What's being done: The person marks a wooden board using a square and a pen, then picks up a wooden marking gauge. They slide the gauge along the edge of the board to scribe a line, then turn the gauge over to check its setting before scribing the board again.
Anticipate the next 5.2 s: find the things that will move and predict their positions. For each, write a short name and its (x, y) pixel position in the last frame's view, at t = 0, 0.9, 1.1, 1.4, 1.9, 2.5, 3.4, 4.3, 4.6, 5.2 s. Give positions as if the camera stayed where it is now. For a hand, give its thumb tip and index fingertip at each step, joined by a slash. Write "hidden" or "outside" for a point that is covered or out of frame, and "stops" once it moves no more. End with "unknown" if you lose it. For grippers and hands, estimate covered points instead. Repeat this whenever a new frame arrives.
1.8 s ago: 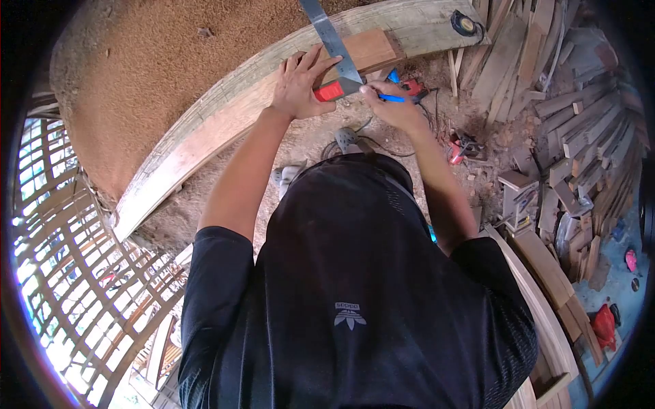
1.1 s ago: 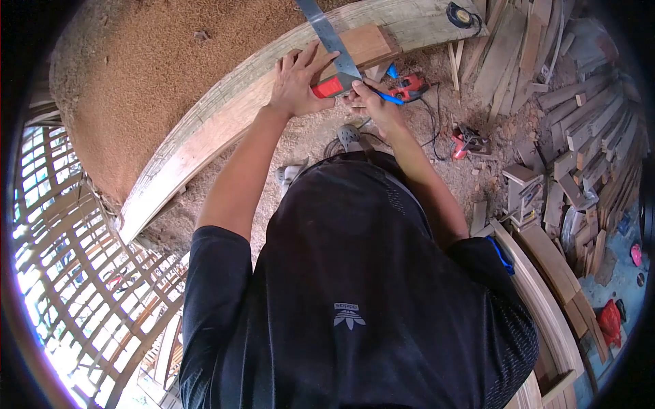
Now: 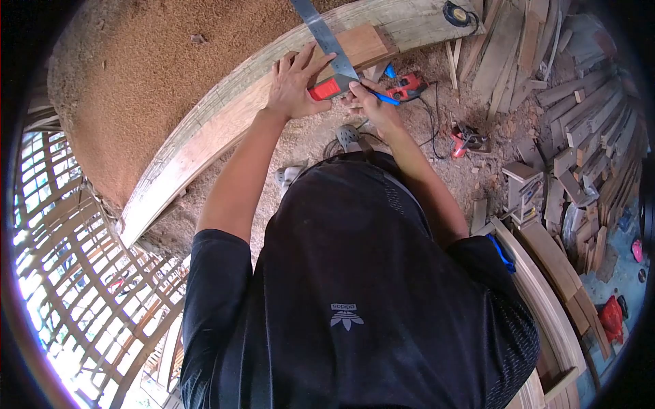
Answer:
steel try square with red handle: (326, 40) (324, 40) (325, 40) (325, 40) (325, 40) (325, 39) (243, 232) (284, 313) (286, 322) (213, 306)
blue pen: (382, 97) (385, 85) (386, 84) (387, 75) (382, 76) (394, 85) (314, 246) (324, 318) (303, 313) (210, 265)
left hand: (326, 103)/(337, 56) (325, 102)/(335, 56) (325, 102)/(335, 56) (326, 102)/(335, 55) (326, 103)/(335, 55) (327, 102)/(334, 55) (296, 244)/(274, 240) (305, 306)/(300, 304) (304, 316)/(296, 314) (230, 316)/(230, 310)
right hand: (352, 84)/(345, 88) (361, 73)/(361, 65) (360, 72)/(361, 65) (360, 73)/(359, 64) (355, 68)/(356, 60) (368, 73)/(372, 72) (289, 255)/(283, 243) (324, 334)/(324, 328) (310, 326)/(310, 321) (212, 274)/(210, 272)

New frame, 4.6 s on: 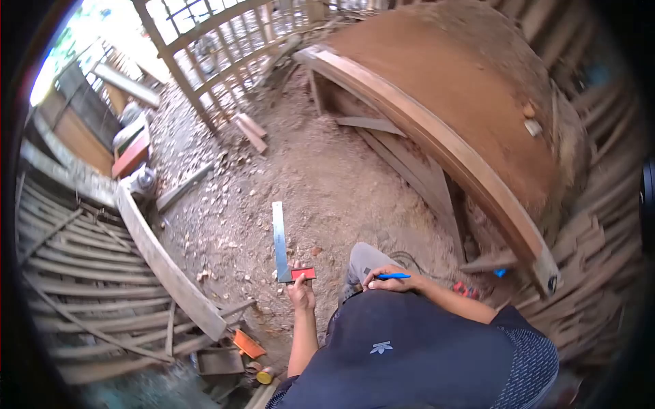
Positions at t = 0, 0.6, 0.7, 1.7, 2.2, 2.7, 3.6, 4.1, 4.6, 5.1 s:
steel try square with red handle: (280, 254) (294, 156) (294, 130) (311, 60) (326, 58) stops
blue pen: (393, 276) (394, 168) (394, 129) (348, 68) (342, 56) (341, 55) (326, 47) (326, 47) (335, 34) (335, 40)
left hand: (304, 276)/(294, 265) (287, 179)/(292, 178) (284, 150)/(292, 151) (303, 67)/(308, 71) (321, 62)/(321, 67) stops
right hand: (371, 288)/(364, 286) (375, 168)/(369, 164) (379, 126)/(375, 122) (342, 73)/(347, 60) (338, 55)/(339, 57) (338, 52)/(341, 57) (318, 55)/(321, 55) (318, 55)/(320, 54) (332, 37)/(334, 37) (332, 43)/(335, 45)

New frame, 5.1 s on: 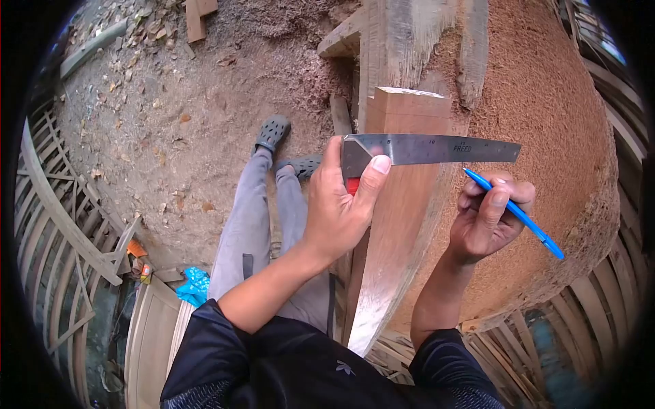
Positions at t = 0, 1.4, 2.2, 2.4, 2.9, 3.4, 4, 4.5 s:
steel try square with red handle: (414, 149) (400, 150) (403, 209) (400, 237) (392, 242) (365, 240) (397, 206) (401, 198)
blue pen: (515, 211) (473, 173) (493, 268) (478, 293) (451, 295) (385, 228) (503, 279) (489, 269)
left hand: (384, 159)/(368, 152) (386, 160)/(369, 150) (368, 219)/(352, 204) (365, 250)/(353, 240) (363, 257)/(353, 247) (361, 252)/(350, 244) (375, 219)/(365, 209) (380, 209)/(369, 196)
right hand: (502, 191)/(498, 189) (406, 143)/(419, 142) (487, 251)/(488, 241) (466, 281)/(470, 268) (441, 261)/(443, 245) (366, 178)/(379, 172) (524, 280)/(530, 221) (498, 253)/(512, 217)

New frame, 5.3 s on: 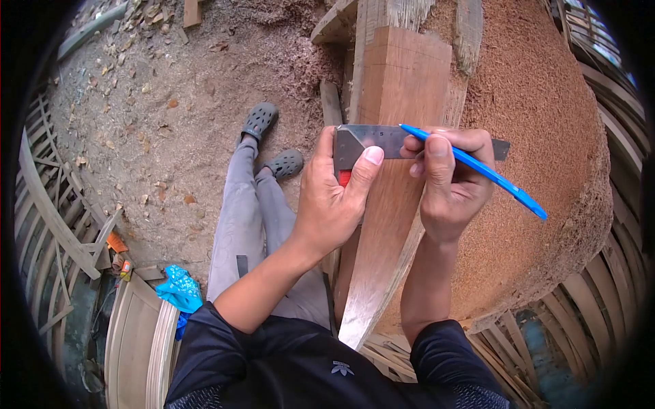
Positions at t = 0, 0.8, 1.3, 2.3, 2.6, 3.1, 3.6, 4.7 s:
steel try square with red handle: (394, 142) (390, 142) (389, 142) (406, 136) (407, 136) (398, 136) (392, 136) (338, 316)
blue pen: (476, 166) (472, 152) (472, 143) (521, 181) (507, 168) (478, 145) (469, 146) (481, 342)
left hand: (379, 149)/(363, 143) (380, 150)/(363, 143) (380, 151)/(364, 143) (379, 143)/(365, 142) (378, 142)/(364, 141) (381, 143)/(364, 137) (381, 143)/(364, 135) (280, 329)/(270, 313)
right hand: (429, 138)/(438, 137) (420, 126)/(424, 133) (411, 117)/(416, 133) (518, 161)/(504, 158) (494, 146)/(486, 145) (425, 120)/(432, 123) (409, 118)/(416, 127) (495, 331)/(497, 307)

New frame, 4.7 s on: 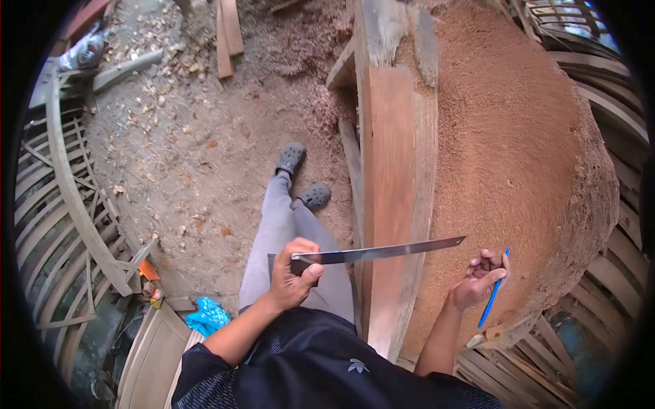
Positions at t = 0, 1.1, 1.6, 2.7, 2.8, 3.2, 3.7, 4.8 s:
steel try square with red handle: (363, 255) (241, 394) outside outside (381, 408) (384, 387) stops
blue pen: (495, 288) outside outside outside outside outside outside outside
long reddish wooden board: (392, 230) (392, 230) (392, 230) (392, 230) (392, 230) (392, 230) (392, 230) (372, 298)
left hand: (319, 266)/(312, 255) (229, 386)/(229, 378) outside outside outside (339, 400)/(353, 399) (338, 397)/(351, 395) (328, 400)/(333, 397)
right hand: (505, 273)/(502, 254) (250, 408)/outside outside outside outside (375, 391)/(379, 390) (375, 395)/(379, 391) (361, 382)/(375, 384)

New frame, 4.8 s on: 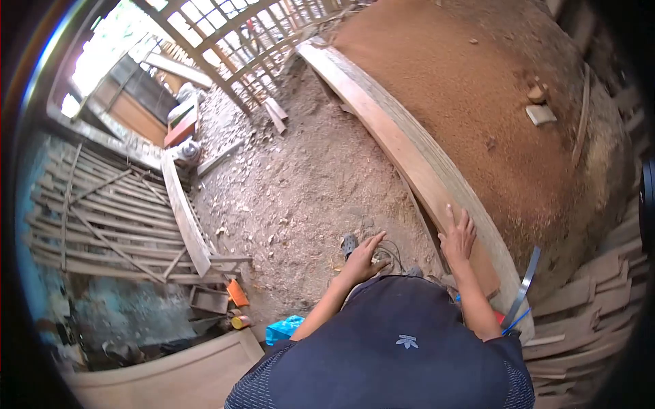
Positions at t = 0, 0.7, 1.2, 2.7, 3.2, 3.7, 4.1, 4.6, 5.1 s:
long reddish wooden board: (401, 153) (406, 155) (405, 146) (374, 123) stops
wooden marking gauge: (537, 93) (537, 93) (537, 93) (537, 93) (545, 84) (453, 36) (349, 30) (322, 18) (332, 32)
left hand: (389, 261)/(385, 231) (381, 259)/(375, 231) (381, 260)/(374, 235) (322, 233)/(317, 230) (321, 233)/(310, 231) (303, 201)/(297, 199) (275, 135)/(273, 135) (285, 133)/(283, 134) (319, 56)/(310, 59)
right hand: (443, 235)/(450, 205) (470, 271)/(478, 241) (463, 232)/(473, 215) (535, 101)/(543, 108) (549, 90)/(547, 95) (453, 34)/(462, 36) (356, 27)/(359, 27) (327, 14)/(330, 14) (334, 32)/(335, 32)

